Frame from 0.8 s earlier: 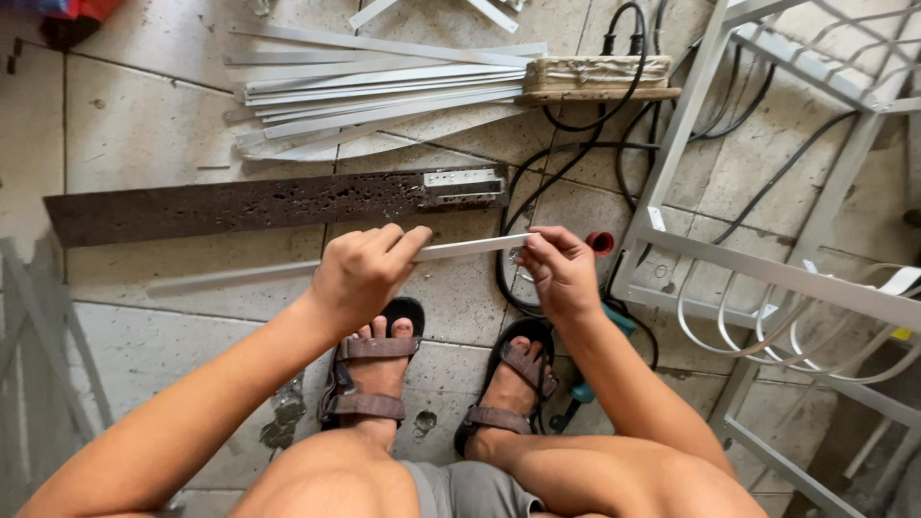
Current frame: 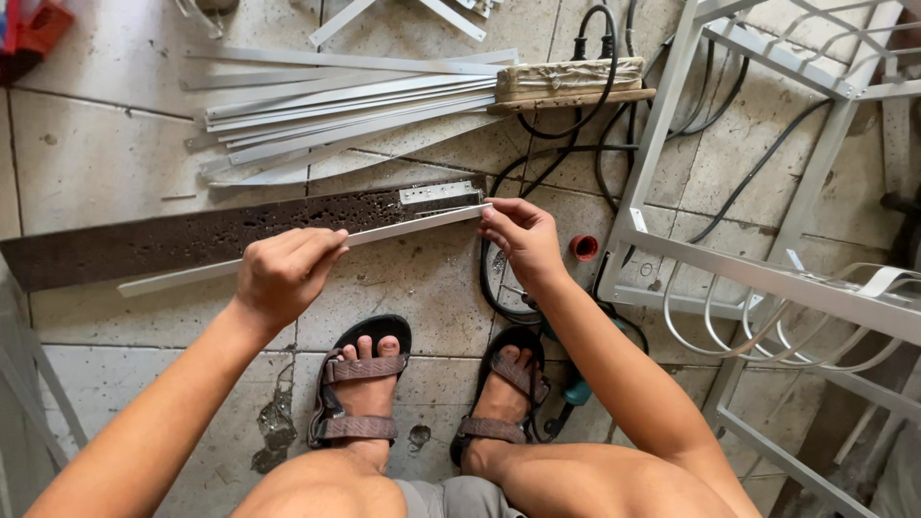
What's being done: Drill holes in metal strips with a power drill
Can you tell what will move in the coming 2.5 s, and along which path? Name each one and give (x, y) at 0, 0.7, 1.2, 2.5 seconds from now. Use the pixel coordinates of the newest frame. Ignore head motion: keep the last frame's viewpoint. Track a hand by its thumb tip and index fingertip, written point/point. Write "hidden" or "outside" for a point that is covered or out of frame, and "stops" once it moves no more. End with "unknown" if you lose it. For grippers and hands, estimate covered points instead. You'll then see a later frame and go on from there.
long silver metal strip: (304, 249) (296, 229) (291, 222) (281, 234)
teal power drill: (583, 353) (583, 353) (583, 353) (588, 330)
left hand: (343, 243)/(348, 243) (335, 223)/(337, 223) (327, 218)/(333, 219) (332, 222)/(321, 234)
right hand: (485, 210)/(487, 200) (543, 225)/(536, 218) (605, 265)/(600, 252) (600, 362)/(592, 347)

